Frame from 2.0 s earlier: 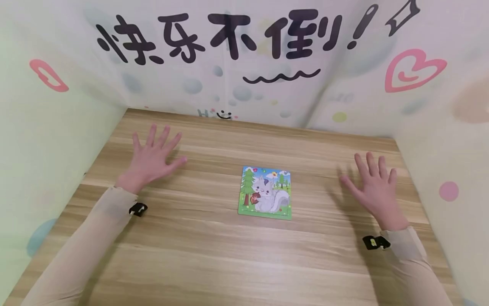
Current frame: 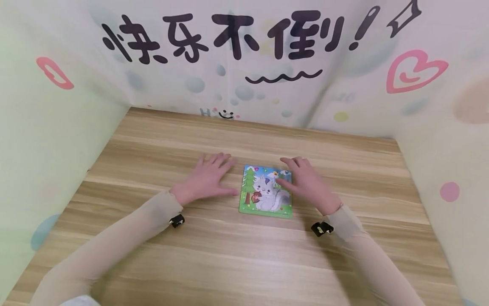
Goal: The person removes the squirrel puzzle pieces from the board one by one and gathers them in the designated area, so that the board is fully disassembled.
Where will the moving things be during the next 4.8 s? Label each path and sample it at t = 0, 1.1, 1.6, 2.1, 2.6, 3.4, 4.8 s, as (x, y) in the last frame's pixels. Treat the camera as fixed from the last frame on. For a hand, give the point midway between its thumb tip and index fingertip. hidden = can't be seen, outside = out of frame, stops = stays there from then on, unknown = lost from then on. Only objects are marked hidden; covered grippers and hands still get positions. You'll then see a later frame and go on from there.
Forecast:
puzzle piece with green treetop: (251, 177) (251, 177) (251, 177) (251, 177) (252, 175) (252, 175) (297, 174)
left hand: (237, 175) (248, 177) (248, 177) unknown
right hand: (278, 170) (252, 177) (252, 178) (251, 177) (253, 176) (253, 175) (299, 174)

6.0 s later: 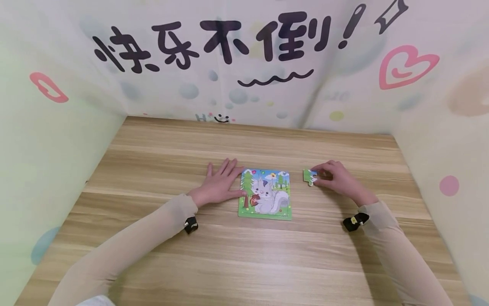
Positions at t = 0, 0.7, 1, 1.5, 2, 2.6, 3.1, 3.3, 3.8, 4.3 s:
right hand: (312, 177) (311, 176) (305, 174) (285, 173) (263, 180) stops

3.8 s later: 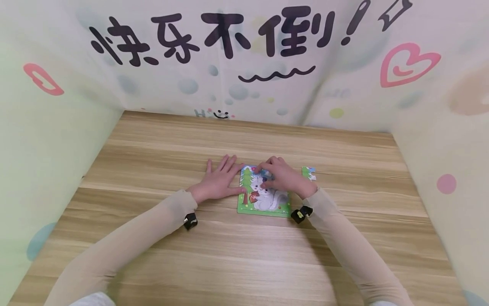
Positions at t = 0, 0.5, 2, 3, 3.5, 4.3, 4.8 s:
puzzle piece with blue sky: (264, 174) (265, 175) (303, 174) (325, 174) stops
right hand: (257, 180) (260, 179) (302, 174) (325, 174) (325, 175) (330, 176) (330, 175)

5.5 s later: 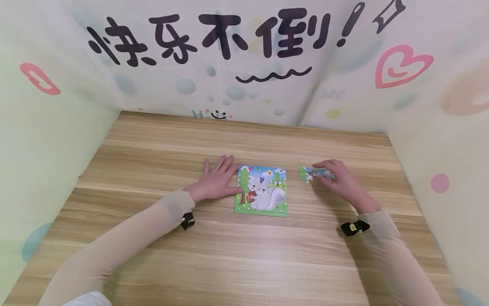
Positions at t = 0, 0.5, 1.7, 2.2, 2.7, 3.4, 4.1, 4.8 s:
puzzle piece with flower and small trees: (278, 176) (278, 176) (278, 176) (277, 178) (277, 178) (277, 177) (284, 178) (317, 175)
right hand: (315, 173) (296, 174) (272, 183) (272, 185) (272, 185) (277, 182) (288, 178) (318, 175)

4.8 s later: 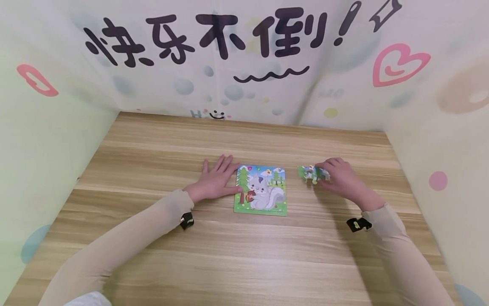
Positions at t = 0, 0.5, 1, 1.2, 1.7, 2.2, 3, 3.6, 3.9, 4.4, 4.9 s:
puzzle piece with flower and small trees: (316, 174) (331, 172) (339, 174) stops
right hand: (317, 174) (332, 173) (340, 175) (341, 176) (341, 176) (342, 177) (340, 175) (324, 175) (310, 176) (288, 176) (269, 179)

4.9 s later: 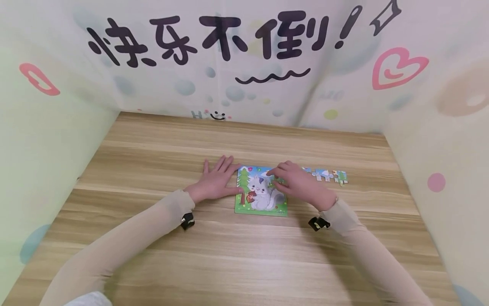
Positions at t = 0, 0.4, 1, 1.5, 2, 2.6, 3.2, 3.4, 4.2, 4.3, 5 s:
puzzle piece with green foliage: (246, 188) (246, 188) (246, 188) (246, 188) (246, 188) (246, 187) (245, 185) (246, 183) (246, 184) (246, 184) (259, 188)
right hand: (270, 180) (258, 185) (252, 192) (252, 193) (251, 191) (252, 190) (251, 189) (250, 189) (249, 189) (249, 189) (261, 191)

